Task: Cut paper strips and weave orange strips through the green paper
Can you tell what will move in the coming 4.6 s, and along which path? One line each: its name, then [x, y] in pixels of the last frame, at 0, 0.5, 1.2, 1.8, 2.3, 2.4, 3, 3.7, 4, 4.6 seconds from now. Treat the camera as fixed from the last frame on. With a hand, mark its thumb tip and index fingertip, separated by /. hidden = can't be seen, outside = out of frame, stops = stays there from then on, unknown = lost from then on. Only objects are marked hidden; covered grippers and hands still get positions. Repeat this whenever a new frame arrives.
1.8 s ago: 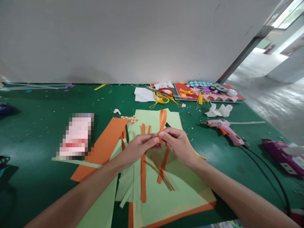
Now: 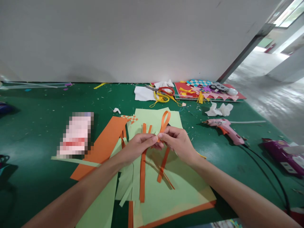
folded orange paper strip: [164, 125] [165, 125] [166, 127] [164, 134] [159, 140] [159, 139] [159, 139] [165, 131] [167, 130] [168, 128]
left hand: [157, 137]/[165, 144] [160, 140]/[164, 148] [160, 141]/[165, 151] [159, 139]/[166, 149] [161, 141]/[167, 147] [162, 141]/[167, 148] [161, 141]/[166, 150] [160, 139]/[162, 152] [158, 139]/[161, 152] [160, 139]/[164, 153]
right hand: [158, 134]/[161, 141] [158, 134]/[163, 142] [163, 128]/[169, 137] [165, 127]/[170, 135] [161, 131]/[164, 138] [162, 129]/[166, 136] [167, 126]/[168, 131] [164, 128]/[168, 136] [158, 138]/[155, 139] [159, 134]/[164, 140]

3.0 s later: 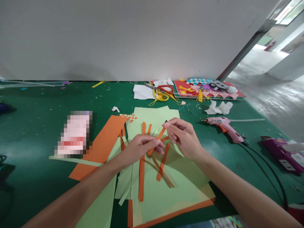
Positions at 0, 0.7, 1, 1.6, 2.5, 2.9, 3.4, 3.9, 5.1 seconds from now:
folded orange paper strip: [158, 138] [164, 129] [166, 128] [167, 127] [166, 125] [166, 125] [163, 122] [165, 124] [166, 128]
left hand: [160, 140]/[165, 149] [159, 138]/[161, 151] [157, 138]/[160, 150] [159, 137]/[164, 152] [160, 139]/[163, 154] [160, 139]/[165, 152] [158, 135]/[163, 151] [156, 134]/[159, 153] [161, 142]/[163, 154]
right hand: [166, 125]/[167, 130] [163, 127]/[167, 134] [157, 137]/[154, 138] [158, 133]/[163, 138] [157, 135]/[162, 141] [157, 132]/[164, 141] [158, 134]/[159, 140] [158, 136]/[158, 139] [164, 126]/[171, 132]

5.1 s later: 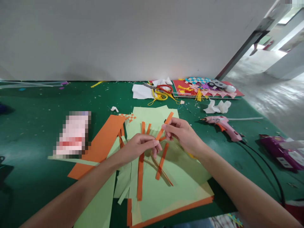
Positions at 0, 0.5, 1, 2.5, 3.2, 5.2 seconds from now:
folded orange paper strip: [164, 127] [157, 138] [153, 145] [164, 146] [176, 176] [166, 174]
yellow utility knife: [189, 151] [189, 151] [189, 151] [189, 151] [189, 151] [179, 166]
left hand: [159, 141]/[161, 153] [160, 141]/[162, 153] [159, 140]/[162, 153] [159, 141]/[159, 154] [162, 161]/[164, 162] [162, 157]/[164, 159]
right hand: [163, 125]/[169, 132] [159, 130]/[166, 136] [159, 130]/[164, 135] [170, 125]/[175, 132] [168, 149]/[173, 152] [160, 153]/[153, 152]

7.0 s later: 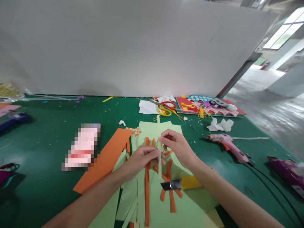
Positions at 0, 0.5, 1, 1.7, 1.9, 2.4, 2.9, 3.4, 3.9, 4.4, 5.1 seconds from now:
light green paper strip: [159, 147] [163, 147] [171, 138] [177, 135] [179, 134] [183, 135] [178, 156] [172, 154] [170, 155] stops
left hand: [161, 150]/[165, 158] [162, 155]/[165, 166] [166, 158]/[165, 167] [167, 160]/[164, 168] [167, 160]/[165, 168] [164, 155]/[163, 168] [154, 144]/[158, 140] [159, 148]/[162, 145] [159, 148]/[160, 142] [158, 147]/[160, 143] [160, 149]/[161, 144]
right hand: [160, 138]/[162, 141] [165, 133]/[165, 142] [180, 120]/[176, 124] [189, 115]/[187, 117] [192, 113]/[190, 116] [194, 114]/[192, 114] [177, 143]/[178, 146] [162, 149]/[164, 151] stops

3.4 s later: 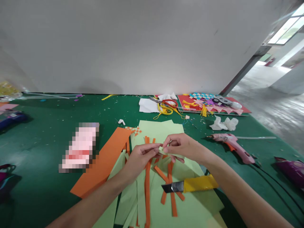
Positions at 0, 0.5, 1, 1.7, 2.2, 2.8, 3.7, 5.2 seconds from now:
light green paper strip: [173, 155] [172, 156] [170, 156] [170, 156] [169, 156] [161, 151] [161, 149] [158, 141]
left hand: [160, 149]/[163, 146] [159, 148]/[161, 143] [159, 147]/[161, 143] [161, 150]/[162, 144] [161, 150]/[161, 144] [158, 147]/[161, 141] [158, 147]/[162, 143] [150, 140]/[152, 136]
right hand: [163, 150]/[166, 152] [163, 151]/[165, 151] [163, 150]/[165, 150] [163, 151]/[165, 151] [162, 151]/[163, 151] [162, 150]/[157, 149] [162, 149]/[157, 149] [165, 143]/[168, 149]

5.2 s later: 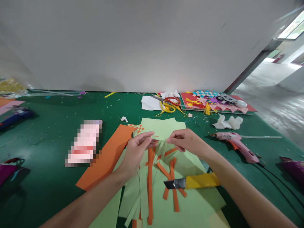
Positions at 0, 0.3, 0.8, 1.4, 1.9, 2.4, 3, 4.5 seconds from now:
light green paper strip: [161, 138] [162, 137] [162, 135] [162, 136] [162, 137] [167, 150] [166, 148] [166, 142]
left hand: [153, 137]/[154, 133] [151, 136]/[152, 133] [148, 135]/[150, 132] [148, 135]/[150, 132] [146, 133]/[149, 130] [168, 155]/[169, 154] [163, 149]/[163, 157] [162, 146]/[164, 154]
right hand: [167, 140]/[170, 146] [170, 138]/[171, 143] [172, 135]/[176, 144] [173, 135]/[178, 144] [175, 139]/[176, 146] [170, 152]/[174, 162] [170, 147]/[171, 149] [171, 134]/[173, 140]

